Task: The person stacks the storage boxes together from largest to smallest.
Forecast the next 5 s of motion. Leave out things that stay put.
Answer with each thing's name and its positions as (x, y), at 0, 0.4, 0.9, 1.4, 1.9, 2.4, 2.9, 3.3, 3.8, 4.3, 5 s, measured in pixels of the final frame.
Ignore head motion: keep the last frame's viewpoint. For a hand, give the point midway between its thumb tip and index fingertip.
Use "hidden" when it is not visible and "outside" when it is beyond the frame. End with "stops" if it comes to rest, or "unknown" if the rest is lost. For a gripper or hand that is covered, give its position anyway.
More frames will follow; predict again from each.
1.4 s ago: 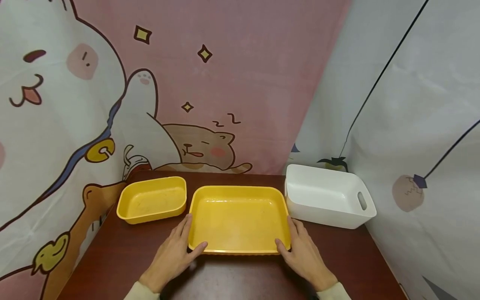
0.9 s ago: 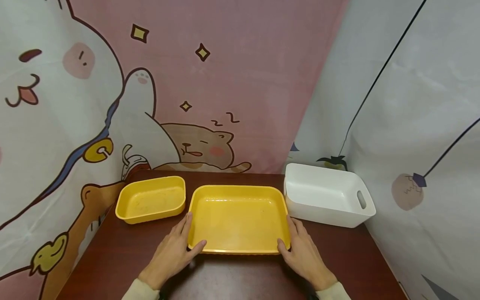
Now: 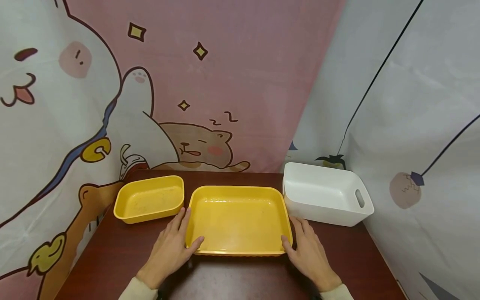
left hand: (201, 223) (210, 217) (228, 210) (236, 209) (242, 209) (247, 208) (252, 207) (257, 206) (263, 204) (268, 202) (274, 199)
right hand: (292, 227) (307, 219) (323, 209) (326, 206) (330, 205) (333, 205) (337, 204) (341, 201) (348, 198) (351, 196) (353, 195)

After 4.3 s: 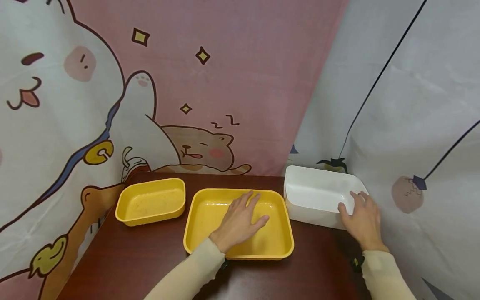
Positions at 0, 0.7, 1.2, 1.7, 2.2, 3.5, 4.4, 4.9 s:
left hand: (269, 205) (275, 202) (282, 199) (290, 197) (296, 194) stops

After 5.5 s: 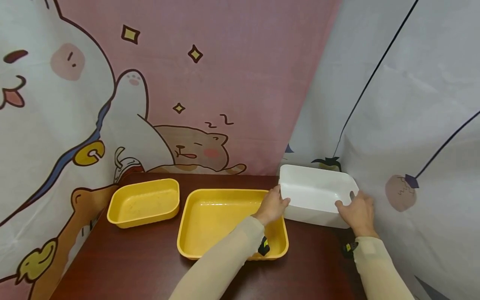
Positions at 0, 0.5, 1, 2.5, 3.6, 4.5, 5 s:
white storage box with handles: (320, 196) (320, 196) (318, 191) (303, 179) (264, 184) (245, 189) (239, 191)
left hand: (291, 192) (290, 192) (290, 189) (266, 174) (226, 177) (206, 184) (200, 188)
right hand: (357, 199) (357, 197) (363, 198) (358, 179) (318, 181) (298, 183) (293, 185)

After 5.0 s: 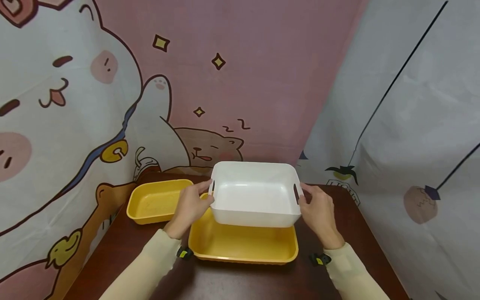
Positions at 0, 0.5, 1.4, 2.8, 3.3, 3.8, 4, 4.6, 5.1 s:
white storage box with handles: (255, 193) (251, 197) (248, 205) (245, 215) (244, 216) (244, 218) stops
left hand: (216, 188) (213, 193) (207, 202) (206, 212) stops
right hand: (307, 190) (303, 193) (299, 201) (296, 211) (295, 213) (294, 215) stops

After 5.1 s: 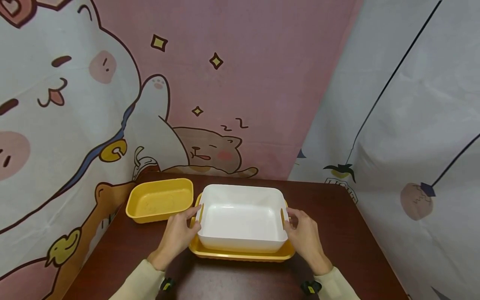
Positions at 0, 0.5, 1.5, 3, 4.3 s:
left hand: (204, 214) (204, 214) (190, 209) (138, 204) (132, 202)
right hand: (292, 217) (292, 217) (277, 198) (196, 182) (183, 193)

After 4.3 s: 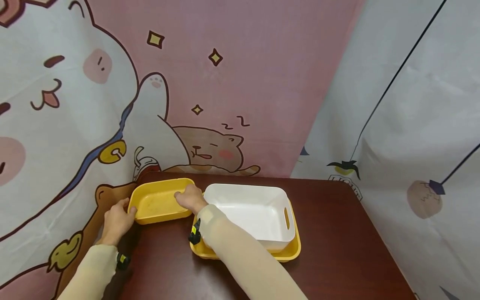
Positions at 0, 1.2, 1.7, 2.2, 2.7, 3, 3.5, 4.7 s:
small yellow storage box: (162, 201) (161, 203) (160, 203) (158, 199) (157, 193) (157, 188) (159, 184) (178, 182)
left hand: (133, 203) (131, 205) (129, 205) (127, 202) (124, 197) (122, 193) (124, 188) (143, 184)
right hand: (185, 193) (184, 197) (184, 198) (186, 196) (190, 189) (192, 181) (199, 175) (221, 173)

